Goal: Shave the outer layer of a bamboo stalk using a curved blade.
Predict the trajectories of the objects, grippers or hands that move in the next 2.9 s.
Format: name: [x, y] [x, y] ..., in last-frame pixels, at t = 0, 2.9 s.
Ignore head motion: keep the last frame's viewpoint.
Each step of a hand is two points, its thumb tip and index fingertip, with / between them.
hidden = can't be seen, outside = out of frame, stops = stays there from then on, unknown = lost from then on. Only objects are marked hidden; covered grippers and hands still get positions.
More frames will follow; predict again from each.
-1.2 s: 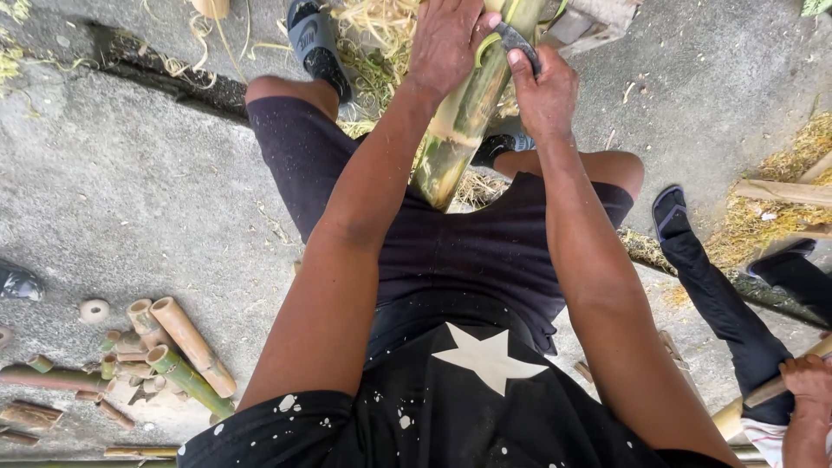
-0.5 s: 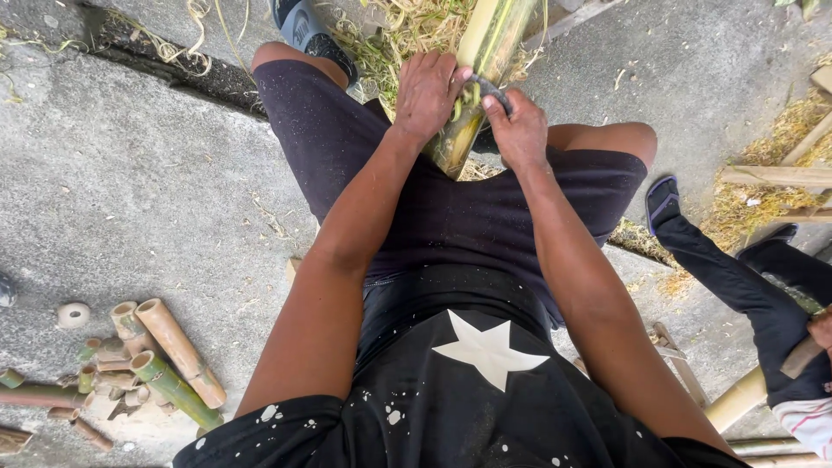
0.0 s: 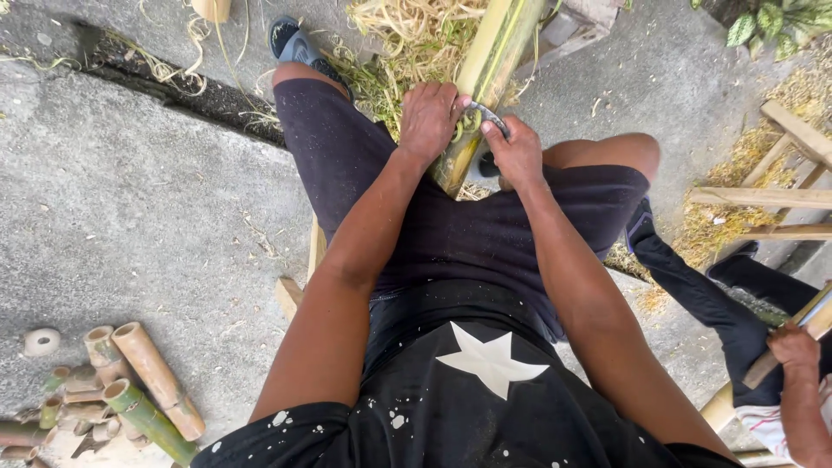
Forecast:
curved metal blade: [487, 113] [523, 72]
right hand: [483, 124]/[494, 139] [523, 87]/[527, 110]

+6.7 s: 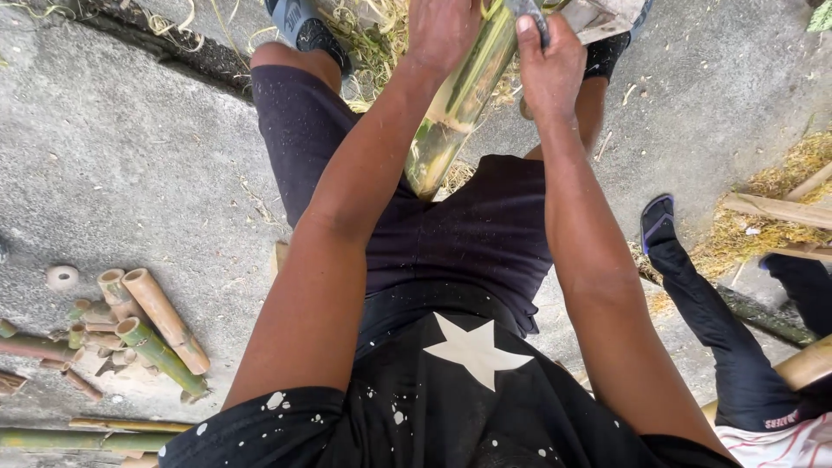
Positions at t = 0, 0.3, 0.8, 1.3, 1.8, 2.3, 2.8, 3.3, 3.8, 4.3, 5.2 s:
curved metal blade: [528, 10] [496, 53] [477, 109] [470, 127] [474, 103] [483, 119] [479, 136] [485, 94] [481, 124] [481, 121] [492, 102]
left hand: [479, 0]/[474, 1] [459, 44]/[460, 19] [443, 101]/[443, 88] [433, 124]/[435, 107] [437, 97]/[438, 90] [444, 105]/[445, 99] [449, 119]/[440, 112] [444, 91]/[439, 87] [452, 108]/[441, 100] [447, 109]/[443, 96] [459, 85]/[456, 78]
right hand: [525, 18]/[527, 42] [496, 67]/[511, 94] [479, 120]/[495, 141] [470, 141]/[491, 158] [476, 122]/[489, 137] [485, 129]/[499, 147] [483, 148]/[499, 161] [487, 115]/[503, 132] [487, 136]/[503, 143] [486, 133]/[499, 142] [494, 116]/[509, 136]

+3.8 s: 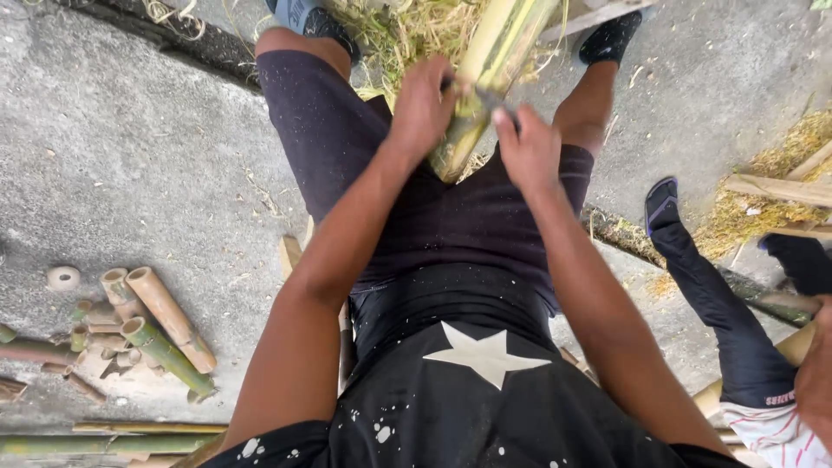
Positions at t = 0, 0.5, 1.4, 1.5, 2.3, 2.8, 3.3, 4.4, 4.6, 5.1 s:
curved metal blade: [491, 100] [492, 97] [502, 76] [502, 103] [501, 82] [505, 87] [491, 96] [486, 84] [486, 93] [484, 101]
left hand: [461, 84]/[450, 77] [456, 86]/[452, 72] [468, 60]/[466, 53] [473, 70]/[474, 62] [472, 58]/[469, 52] [473, 64]/[472, 61] [456, 76]/[462, 69] [455, 61]/[447, 62] [454, 75]/[448, 76] [455, 80]/[457, 75]
right hand: [498, 112]/[514, 119] [497, 109]/[510, 118] [505, 91]/[520, 112] [502, 117]/[511, 138] [505, 100]/[511, 121] [508, 107]/[511, 131] [503, 111]/[512, 134] [500, 97]/[518, 117] [499, 107]/[520, 123] [498, 114]/[510, 130]

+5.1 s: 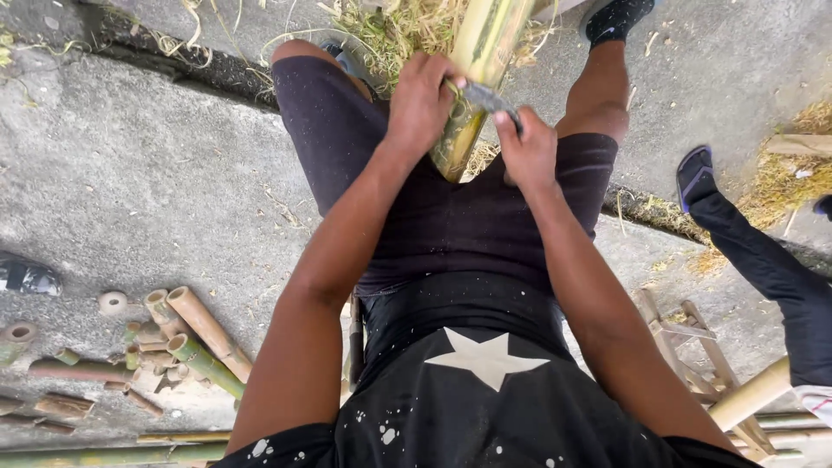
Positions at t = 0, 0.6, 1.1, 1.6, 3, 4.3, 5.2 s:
curved metal blade: [484, 97] [490, 83] [490, 73] [493, 102] [492, 96] [490, 80] [505, 14]
left hand: [451, 79]/[452, 75] [453, 60]/[459, 49] [454, 59]/[460, 50] [464, 79]/[466, 72] [464, 74]/[464, 66] [457, 63]/[461, 60] [468, 10]/outside
right hand: [499, 110]/[514, 125] [500, 98]/[515, 119] [501, 91]/[514, 111] [503, 105]/[512, 120] [500, 114]/[508, 129] [502, 93]/[512, 114] [515, 40]/[526, 65]

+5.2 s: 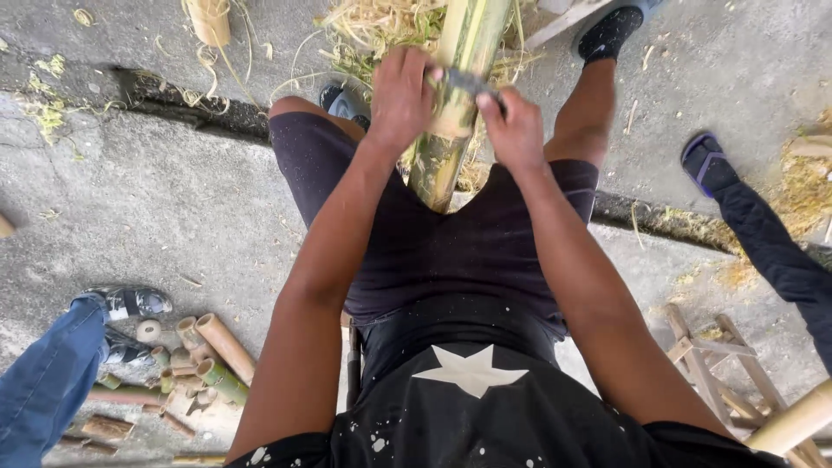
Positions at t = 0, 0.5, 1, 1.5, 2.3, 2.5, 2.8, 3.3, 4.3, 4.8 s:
curved metal blade: [467, 82] outside outside outside outside outside outside outside outside outside
left hand: [433, 83]/[433, 69] outside unknown
right hand: [480, 101]/[494, 120] outside unknown

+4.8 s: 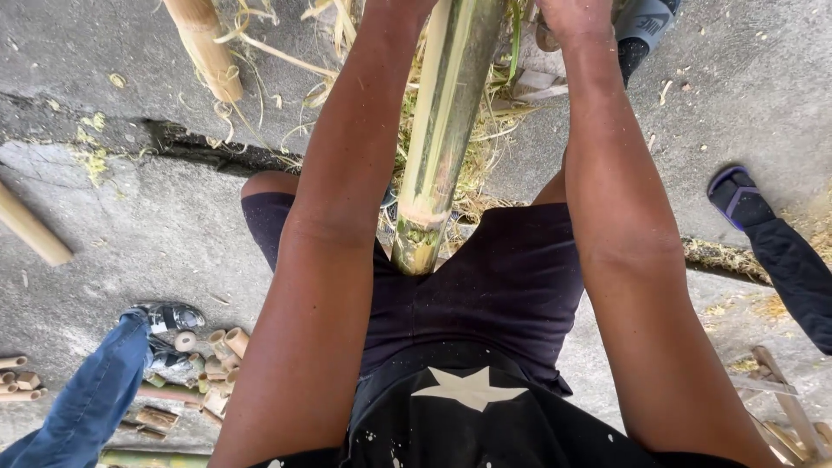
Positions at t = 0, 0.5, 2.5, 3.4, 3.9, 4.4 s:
curved metal blade: [513, 32] [497, 40] [458, 67] [494, 27] [515, 2] [468, 51]
right hand: outside [498, 53]/[514, 77] [464, 79]/[489, 95] unknown

